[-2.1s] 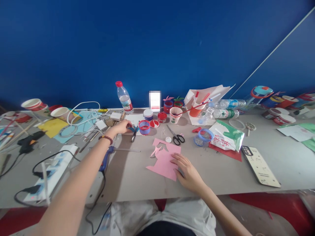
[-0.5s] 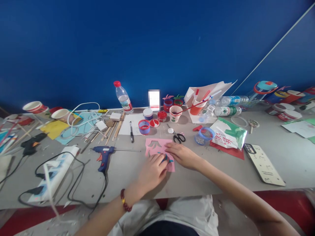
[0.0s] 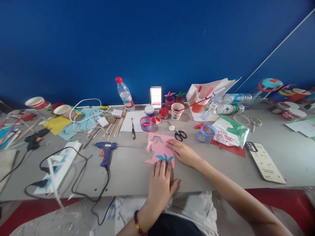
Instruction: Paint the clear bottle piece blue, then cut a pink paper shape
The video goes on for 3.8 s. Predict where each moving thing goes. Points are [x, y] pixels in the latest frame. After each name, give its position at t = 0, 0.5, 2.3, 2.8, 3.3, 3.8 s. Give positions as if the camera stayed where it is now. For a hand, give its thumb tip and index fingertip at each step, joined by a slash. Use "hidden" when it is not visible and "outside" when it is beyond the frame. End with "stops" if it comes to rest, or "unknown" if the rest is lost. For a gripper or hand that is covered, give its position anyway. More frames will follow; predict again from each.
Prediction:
pink paper sheet: [161, 149] [155, 143] stops
blue leaf-shaped paper cutout: [165, 159] [165, 155] hidden hidden [164, 149] [164, 149]
black pen: [133, 129] [133, 129] [126, 126] [143, 155] [186, 175] [214, 165]
left hand: [176, 178]/[171, 163] [174, 176]/[170, 160] [171, 168]/[169, 154] [165, 163]/[166, 153] [170, 176]/[171, 173] [141, 186]/[139, 192]
right hand: [174, 150]/[165, 146] [173, 148]/[165, 144] [125, 135]/[120, 130] [152, 148]/[152, 145] [175, 172]/[177, 172] [210, 156]/[197, 156]

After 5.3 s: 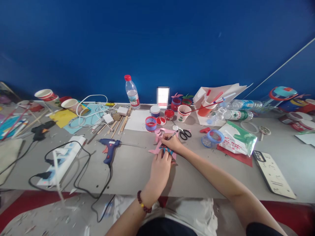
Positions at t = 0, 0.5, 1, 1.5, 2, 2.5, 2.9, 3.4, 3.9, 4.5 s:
black pen: [168, 138] [169, 138] [168, 139] [170, 138] [171, 137] [172, 137] [173, 138] [174, 138] [175, 139] [176, 141]
right hand: [160, 139]/[165, 143] [159, 139]/[166, 143] [162, 140]/[166, 143] [163, 140]/[167, 143] [163, 139]/[168, 142] [164, 139]/[169, 142] [165, 139]/[170, 142] [166, 139]/[172, 143] [167, 139]/[172, 144] [168, 141]/[173, 145]

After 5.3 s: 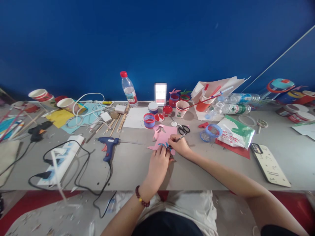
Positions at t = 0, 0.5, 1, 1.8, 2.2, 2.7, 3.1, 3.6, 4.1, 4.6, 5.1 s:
black pen: [177, 140] [171, 135] [171, 135] [172, 133] [172, 133] [172, 132] [173, 131] [173, 131] [174, 130] stops
right hand: [169, 140]/[174, 145] [166, 140]/[171, 139] [166, 139]/[170, 139] [166, 137]/[171, 137] [166, 137]/[171, 138] [165, 136]/[170, 136] [165, 134]/[171, 136] [163, 134]/[171, 135] [164, 133]/[171, 135] stops

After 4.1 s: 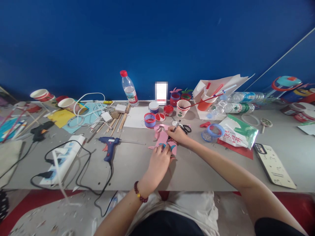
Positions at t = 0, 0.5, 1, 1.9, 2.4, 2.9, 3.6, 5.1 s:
black pen: [175, 130] [175, 130] [176, 131] [179, 133] [180, 136] [181, 138] [182, 141] [183, 139]
right hand: [165, 132]/[172, 135] [166, 132]/[171, 135] [166, 132]/[173, 135] [169, 133]/[176, 138] [170, 134]/[177, 139] [172, 136]/[178, 142] stops

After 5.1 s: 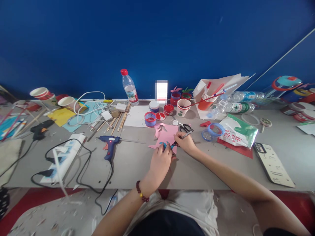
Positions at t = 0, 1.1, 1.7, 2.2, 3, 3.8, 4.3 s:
black pen: [183, 138] [188, 137] [189, 138] [190, 138] [188, 142] stops
right hand: [174, 136]/[180, 142] [177, 135]/[182, 141] [179, 136]/[185, 141] [180, 136]/[186, 142] [174, 140]/[181, 147] [174, 141]/[181, 148] [176, 138]/[183, 146]

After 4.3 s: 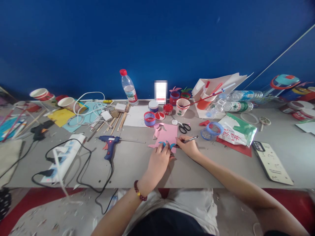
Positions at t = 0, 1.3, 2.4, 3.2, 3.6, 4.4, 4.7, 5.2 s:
black pen: [187, 141] [189, 139] [194, 157] [177, 160] [176, 160] [183, 160] [188, 160] [192, 154]
left hand: [172, 156]/[170, 146] [171, 156]/[171, 148] [168, 154]/[169, 152] [165, 153]/[170, 145] [164, 153]/[170, 145] [165, 156]/[170, 149] [165, 154]/[169, 148] [166, 153]/[170, 148]
right hand: [175, 138]/[182, 145] [180, 136]/[186, 143] [184, 153]/[183, 153] [172, 158]/[170, 157] [171, 158]/[171, 157] [177, 157]/[176, 157] [180, 156]/[181, 157] [183, 149]/[181, 148]

